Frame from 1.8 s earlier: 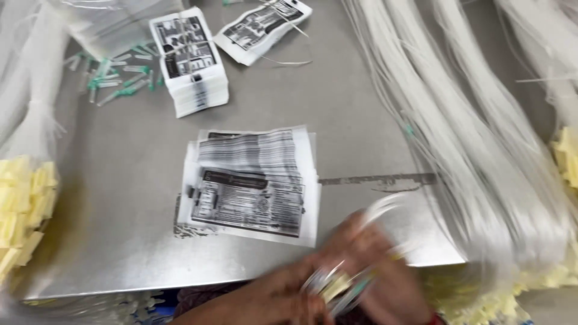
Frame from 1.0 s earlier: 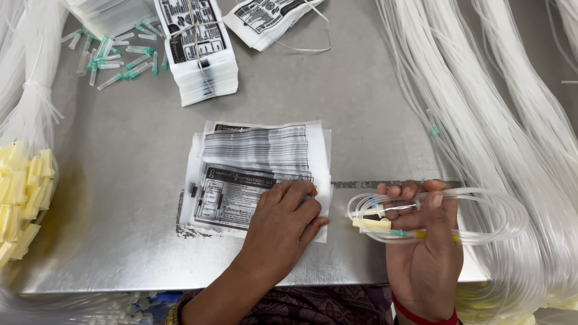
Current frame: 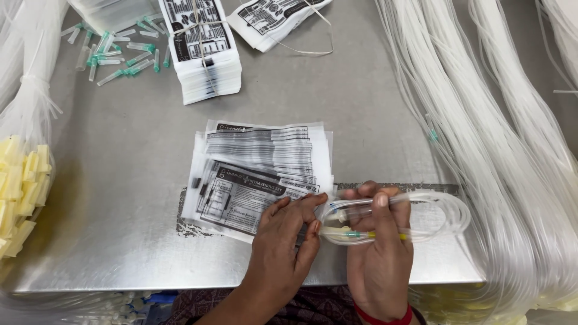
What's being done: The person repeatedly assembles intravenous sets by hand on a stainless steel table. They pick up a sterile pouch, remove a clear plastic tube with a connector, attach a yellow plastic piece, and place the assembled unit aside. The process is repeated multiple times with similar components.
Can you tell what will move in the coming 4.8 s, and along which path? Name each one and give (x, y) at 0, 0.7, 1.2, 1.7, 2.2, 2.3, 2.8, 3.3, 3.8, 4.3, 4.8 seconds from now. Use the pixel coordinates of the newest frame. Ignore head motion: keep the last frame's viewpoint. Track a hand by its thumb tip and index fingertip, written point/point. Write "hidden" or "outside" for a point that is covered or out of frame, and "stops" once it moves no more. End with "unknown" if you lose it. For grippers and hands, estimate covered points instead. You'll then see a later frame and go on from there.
clear IV tube set with yellow clamp: (393, 218) (353, 232) (352, 274) (326, 295) hidden hidden hidden hidden hidden hidden hidden
printed plastic pouch: (255, 204) (214, 283) outside outside outside outside hidden hidden hidden hidden hidden
clear IV tube set with yellow clamp: hidden hidden hidden hidden hidden hidden hidden (317, 277) outside outside outside
left hand: (316, 226)/(316, 222) (308, 235)/(309, 236) (323, 264)/(318, 261) (315, 286)/(314, 294) outside/(238, 309) (196, 321)/(196, 297) outside/(310, 309) outside outside outside outside
right hand: (383, 197)/(375, 195) (357, 223)/(359, 191) (364, 258)/(369, 238) (351, 291)/(356, 263) outside (358, 310)/(347, 304) (429, 304)/(427, 287) (364, 258)/(356, 247) (386, 287)/(374, 272) (380, 260)/(368, 254) (389, 249)/(376, 249)

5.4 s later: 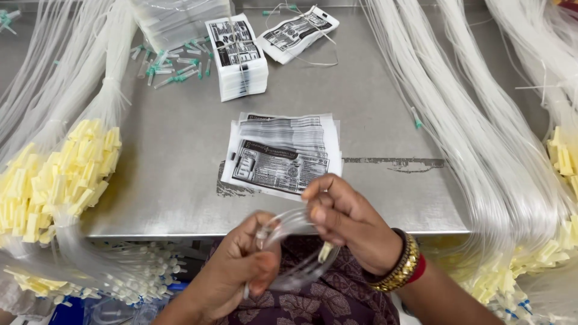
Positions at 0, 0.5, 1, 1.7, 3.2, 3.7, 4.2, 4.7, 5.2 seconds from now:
clear IV tube set with yellow clamp: (296, 248) (322, 244) (411, 175) (386, 166) (351, 190) hidden hidden hidden hidden
printed plastic pouch: (282, 169) (282, 169) (282, 156) (282, 160) (286, 203) (257, 238) hidden hidden hidden
clear IV tube set with yellow clamp: hidden hidden hidden hidden hidden hidden hidden (343, 235) (324, 244)
left hand: (280, 253)/(284, 245) (318, 282)/(337, 286) (339, 188)/(327, 175) (325, 183)/(322, 179) (339, 186)/(338, 193) (315, 267)/(313, 230) (261, 273)/(258, 258) (299, 295)/(311, 286) (286, 258)/(291, 264)
right hand: (314, 215)/(304, 212) (332, 251)/(313, 202) (421, 158)/(412, 154) (397, 147)/(391, 145) (366, 196)/(366, 166) (329, 256)/(328, 249) (449, 277)/(445, 271) (373, 222)/(367, 208) (354, 274)/(359, 272)

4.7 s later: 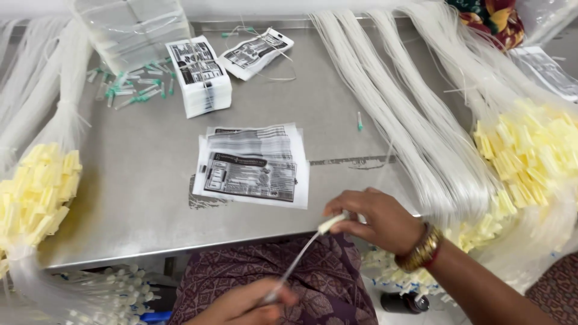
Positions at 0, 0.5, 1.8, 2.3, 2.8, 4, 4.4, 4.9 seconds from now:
clear IV tube set with yellow clamp: (312, 240) (294, 251) (254, 241) (272, 247) (318, 228) (345, 162) (349, 163) (337, 172)
left hand: (273, 304)/(285, 294) (258, 269)/(264, 275) (234, 251)/(242, 264) (277, 264)/(272, 232) (310, 248)/(309, 243) (295, 190)/(292, 189) (292, 189)/(290, 185) (296, 185)/(295, 180)
right hand: (338, 224)/(331, 213) (324, 276)/(329, 274) (281, 256)/(276, 260) (287, 219)/(278, 214) (315, 215)/(295, 224) (356, 145)/(345, 144) (358, 146)/(349, 146) (341, 155)/(330, 159)

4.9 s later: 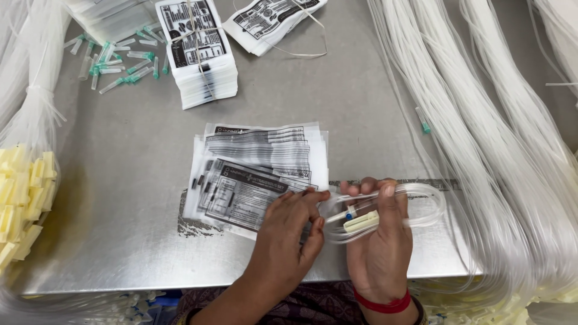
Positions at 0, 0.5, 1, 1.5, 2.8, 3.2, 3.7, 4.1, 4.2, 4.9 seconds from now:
clear IV tube set with yellow clamp: (383, 212) (363, 232) (361, 253) (354, 255) (347, 271) (335, 282) hidden hidden hidden hidden
printed plastic pouch: (257, 203) (259, 240) (260, 255) (255, 258) (255, 266) (250, 283) (218, 308) hidden hidden hidden
left hand: (321, 222)/(320, 215) (321, 228)/(320, 230) (324, 260)/(320, 256) (329, 264)/(323, 260) (322, 264)/(323, 251) (318, 282)/(319, 277) outside/(293, 310) outside/(197, 314) outside/(204, 309) outside/(356, 321)
right hand: (392, 188)/(374, 189) (357, 245)/(369, 189) (411, 209)/(390, 199) (417, 216)/(395, 205) (409, 253)/(376, 224) (351, 298)/(352, 265) outside (396, 286)/(390, 277) (404, 276)/(405, 266) outside

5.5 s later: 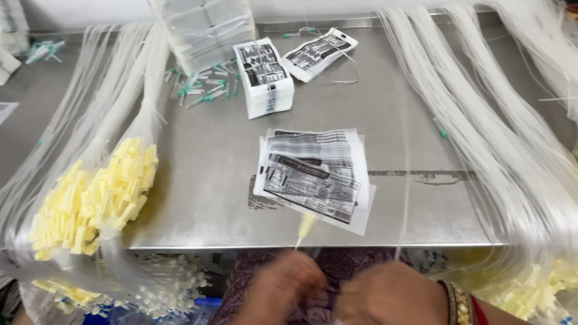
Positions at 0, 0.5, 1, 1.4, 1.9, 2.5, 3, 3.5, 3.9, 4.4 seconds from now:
clear IV tube set with yellow clamp: (303, 239) (291, 241) (287, 266) (306, 247) (322, 260) (383, 226) (423, 194) (403, 191) (395, 191) (380, 198)
printed plastic pouch: (309, 188) (309, 188) (309, 188) (309, 188) (309, 188) (309, 188) (297, 180) (298, 186) (299, 191) (296, 203)
left hand: (303, 267)/(309, 277) (309, 298)/(310, 302) (288, 280)/(295, 273) (305, 272)/(306, 291) (335, 288)/(331, 251) (351, 263)/(346, 243) (355, 217)/(341, 209) (345, 204)/(345, 200) (351, 204)/(347, 206) (351, 206)/(350, 211)
right hand: (358, 320)/(356, 317) (332, 278)/(330, 278) (364, 232)/(358, 234) (335, 247)/(334, 252) (347, 234)/(331, 226) (385, 208)/(372, 216) (426, 179)/(416, 176) (400, 172)/(393, 172) (389, 173)/(383, 176) (400, 180)/(372, 171)

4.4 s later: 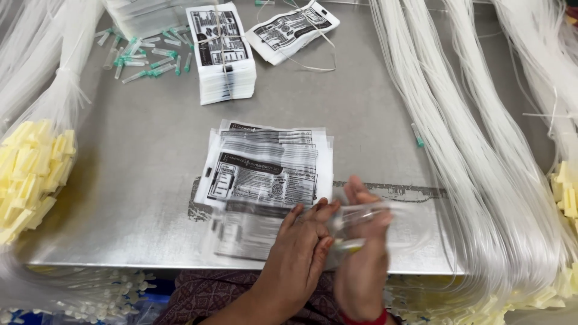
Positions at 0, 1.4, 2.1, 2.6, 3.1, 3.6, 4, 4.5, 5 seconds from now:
printed plastic pouch: (260, 235) (222, 288) hidden hidden hidden hidden hidden hidden hidden
clear IV tube set with yellow clamp: hidden hidden hidden (275, 322) (254, 231) (167, 264) (187, 309) (99, 254) (256, 316)
left hand: (326, 236)/(325, 239) outside/(286, 290) (220, 323)/(220, 298) outside/(271, 265) (123, 265)/(151, 268) (84, 275)/(94, 286) outside outside (221, 296)/(230, 315)
right hand: (387, 212)/(355, 192) (299, 312)/(296, 303) (381, 302)/(379, 297) (289, 324)/(280, 284) (358, 269)/(348, 264) (369, 226)/(363, 225) (366, 209)/(355, 206) (361, 236)/(346, 233) (282, 289)/(273, 288)

